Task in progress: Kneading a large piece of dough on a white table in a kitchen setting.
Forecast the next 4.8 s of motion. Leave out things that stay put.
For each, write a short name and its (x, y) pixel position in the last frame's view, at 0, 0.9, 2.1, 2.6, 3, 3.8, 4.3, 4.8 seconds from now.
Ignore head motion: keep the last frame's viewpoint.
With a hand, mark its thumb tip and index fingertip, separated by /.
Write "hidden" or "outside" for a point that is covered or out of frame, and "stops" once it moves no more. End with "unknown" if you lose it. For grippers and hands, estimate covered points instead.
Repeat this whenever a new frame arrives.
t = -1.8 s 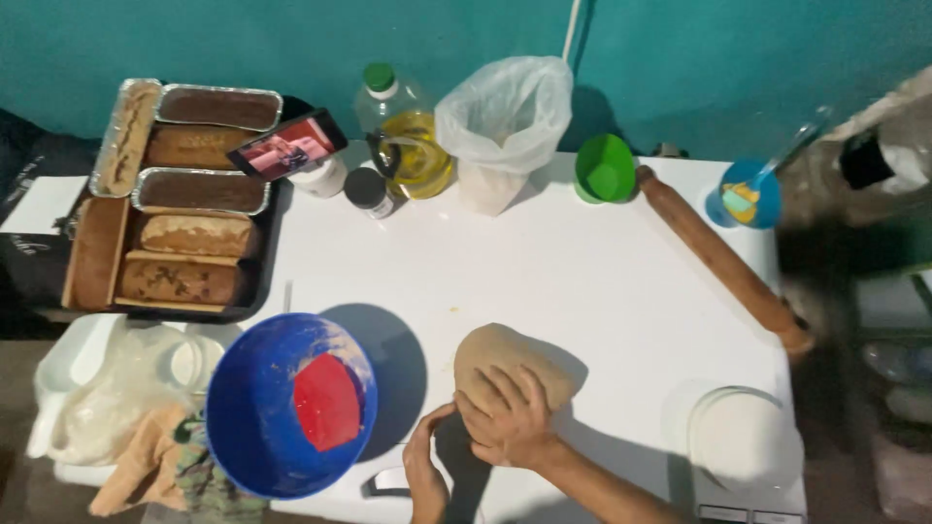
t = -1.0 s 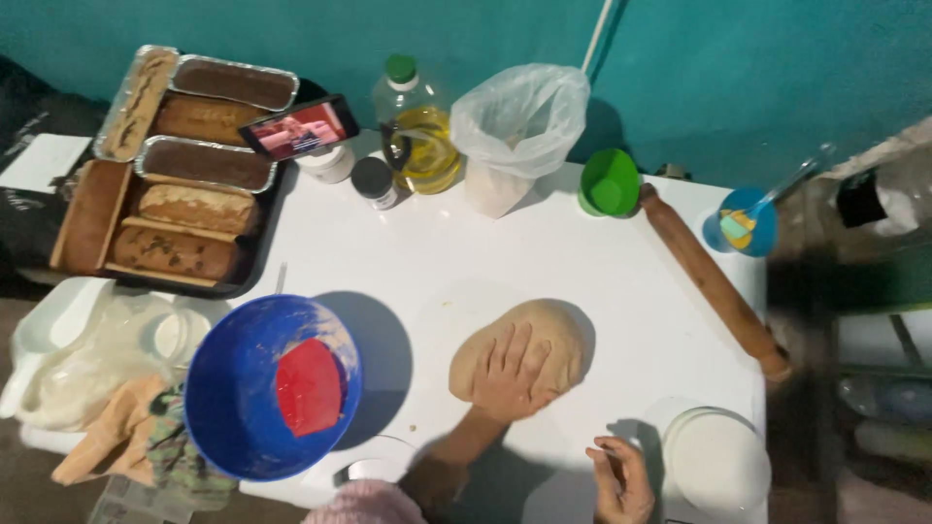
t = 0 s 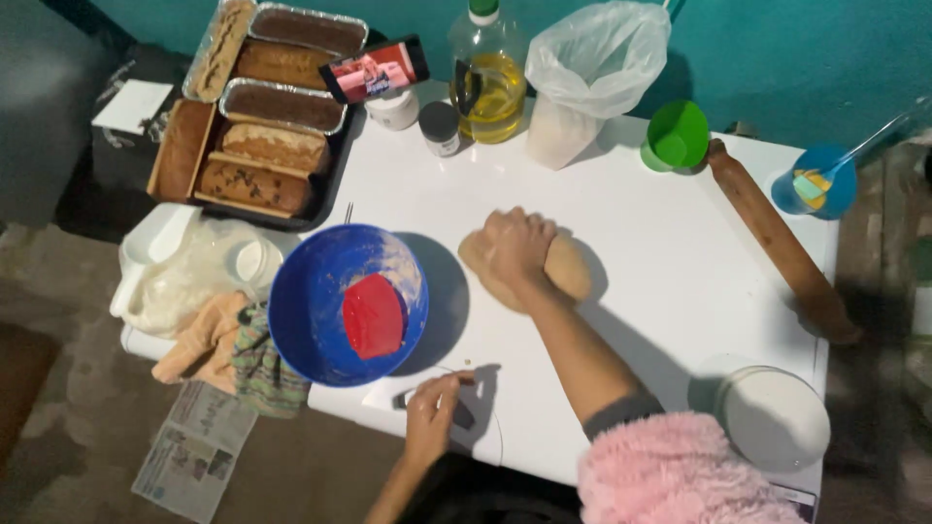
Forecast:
large tan dough ball: (527, 266) (534, 294) (598, 300) (538, 255) (604, 338) (565, 339) (592, 334) (647, 231)
left hand: (454, 384)/(470, 382) (424, 370)/(424, 354) (607, 292)/(607, 281) (469, 284)/(468, 258) (640, 352)/(644, 310) (482, 377)/(501, 367) (580, 368)/(583, 311) (656, 219)/(652, 201)
right hand: (488, 268)/(490, 260) (498, 317)/(498, 309) (625, 305)/(642, 267) (505, 251)/(507, 221) (677, 415)/(669, 402) (516, 371)/(526, 326) (603, 381)/(606, 370) (707, 348)/(711, 335)

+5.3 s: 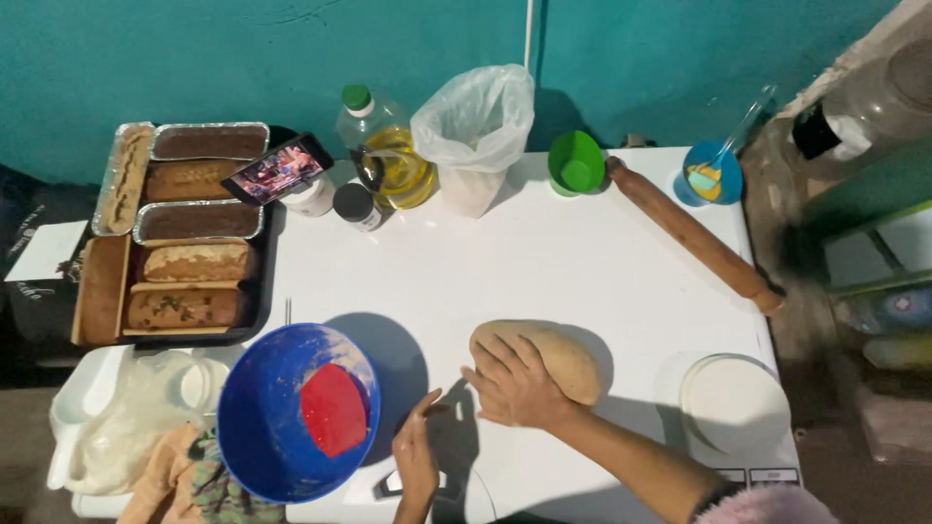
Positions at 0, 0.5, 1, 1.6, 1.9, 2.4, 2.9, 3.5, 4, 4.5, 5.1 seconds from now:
large tan dough ball: (536, 364) (521, 330) (533, 267) (540, 313) (528, 227) (541, 357) (520, 378) (525, 333) (519, 326) (524, 303) (520, 319)
left hand: (413, 408)/(436, 390) (496, 321)/(501, 280) (507, 249)/(501, 240) (544, 310)/(536, 279) (504, 202)/(509, 206) (518, 324)/(515, 317) (504, 396)/(505, 360) (486, 335)/(487, 318) (535, 304)/(517, 262) (446, 266)/(484, 281) (506, 293)/(497, 273)
right hand: (479, 405)/(466, 361) (532, 343)/(541, 343) (525, 219)/(532, 223) (546, 315)/(556, 296) (524, 195)/(533, 194) (570, 322)/(579, 314) (595, 386)/(585, 369) (532, 354)/(558, 320) (537, 297)/(542, 275) (493, 297)/(503, 287) (538, 318)/(549, 288)

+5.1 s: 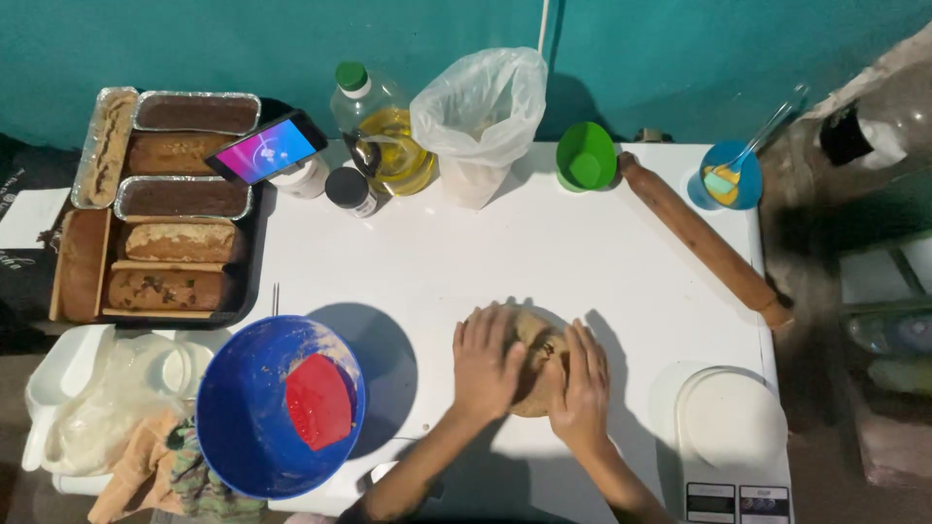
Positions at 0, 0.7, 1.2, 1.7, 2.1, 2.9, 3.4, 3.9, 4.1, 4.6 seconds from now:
large tan dough ball: (530, 364) (511, 299) (518, 320) (509, 376) (528, 370) (538, 350) (516, 378) (461, 366) (482, 374) (546, 308)
left hand: (516, 335)/(506, 309) (479, 340)/(480, 309) (493, 277)/(496, 277) (466, 379)/(471, 354) (510, 331)/(511, 307) (530, 333)/(525, 308) (493, 447)/(502, 419) (392, 437)/(381, 405) (432, 396)/(415, 349) (577, 278)/(560, 267)
right hand: (549, 364)/(563, 331) (490, 360)/(499, 323) (572, 306)/(566, 297) (482, 407)/(493, 372) (518, 332)/(539, 300) (541, 332)/(547, 337) (542, 358)/(554, 331) (408, 369)/(418, 341) (476, 370)/(480, 344) (614, 441)/(631, 404)

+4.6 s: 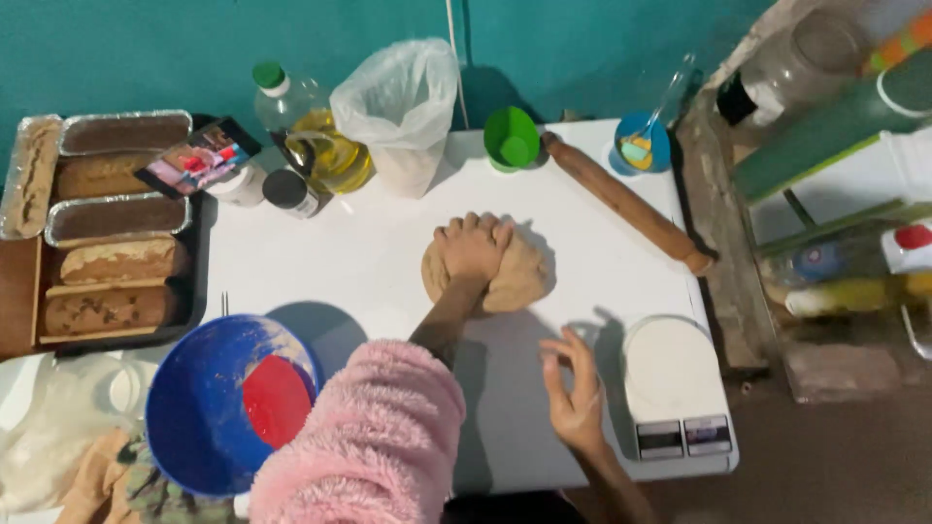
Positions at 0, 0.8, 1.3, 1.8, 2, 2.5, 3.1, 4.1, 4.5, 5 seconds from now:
large tan dough ball: (486, 269) (439, 269) (506, 290) (477, 335) (458, 328) (471, 328) (475, 301) (510, 279) (496, 280) (428, 299)
left hand: (510, 236)/(495, 230) (357, 354)/(361, 326) (528, 268)/(514, 243) (429, 389)/(453, 392) (374, 403)/(404, 398) (502, 346)/(488, 310) (483, 372)/(480, 345) (528, 263)/(523, 235) (479, 342)/(480, 333) (386, 341)/(389, 323)
right hand: (550, 370)/(564, 338) (413, 321)/(412, 282) (621, 396)/(620, 384) (467, 395)/(451, 319) (402, 355)/(409, 314) (570, 400)/(561, 390) (504, 368)/(511, 319) (633, 394)/(611, 404) (505, 325)/(513, 292) (374, 333)/(388, 314)

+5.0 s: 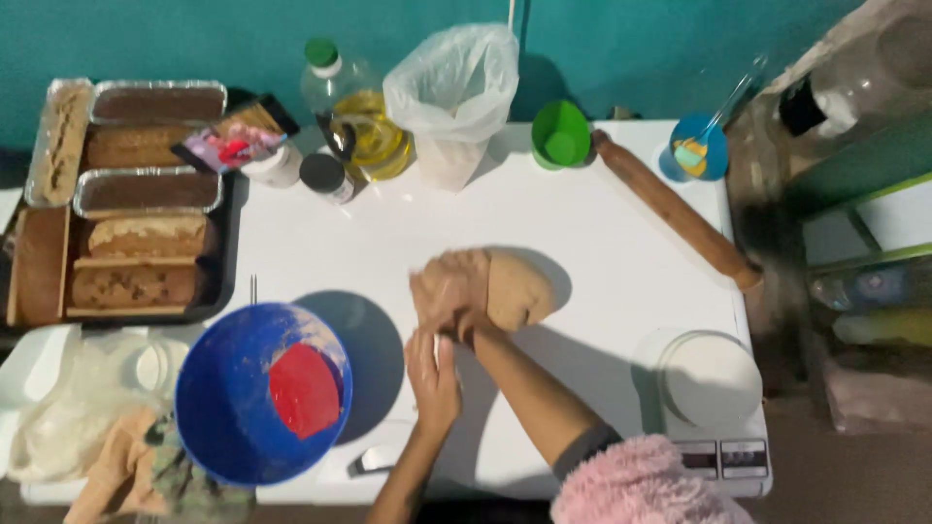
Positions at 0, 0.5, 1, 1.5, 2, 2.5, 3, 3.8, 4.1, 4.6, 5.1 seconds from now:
large tan dough ball: (488, 291) (567, 296) (572, 241) (506, 244) (555, 272) (576, 293) (488, 285) (538, 325) (538, 325) (538, 325) (537, 384)
left hand: (446, 338)/(447, 316) (578, 306)/(566, 265) (515, 301)/(516, 284) (430, 350)/(435, 329) (585, 262)/(554, 212) (546, 329)/(547, 326) (425, 352)/(437, 343) (730, 215)/(810, 198) (772, 100)/(842, 80) (552, 217)/(566, 201) (535, 400)/(535, 366)
right hand: (428, 323)/(441, 303) (640, 400)/(635, 383) (613, 286)/(628, 228) (426, 275)/(447, 268) (634, 404)/(617, 389) (612, 325)/(623, 277) (422, 296)/(432, 280) (521, 208)/(474, 198) (534, 268)/(455, 256) (579, 276)/(579, 264) (557, 398)/(565, 376)

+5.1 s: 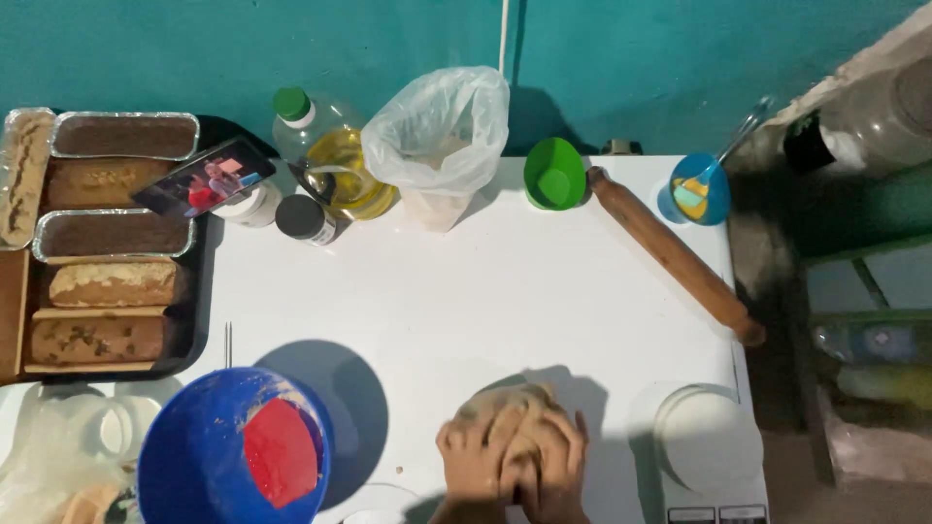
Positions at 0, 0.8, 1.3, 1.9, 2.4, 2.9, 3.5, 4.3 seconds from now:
large tan dough ball: (510, 432) (516, 385) (507, 263) (518, 385) (515, 333) (503, 285) (489, 342) (492, 358)
left hand: (509, 449)/(512, 414) (468, 405)/(477, 370) (474, 232)/(484, 229) (507, 344)/(499, 324) (518, 362)/(499, 336) (483, 260)/(486, 263) (511, 356)/(505, 319) (510, 354)/(496, 315)
right hand: (531, 448)/(540, 425) (501, 444)/(532, 388) (490, 245)/(493, 226) (515, 336)/(521, 325) (516, 347)/(535, 328) (500, 255)/(510, 259) (508, 361)/(520, 325) (499, 371)/(514, 351)

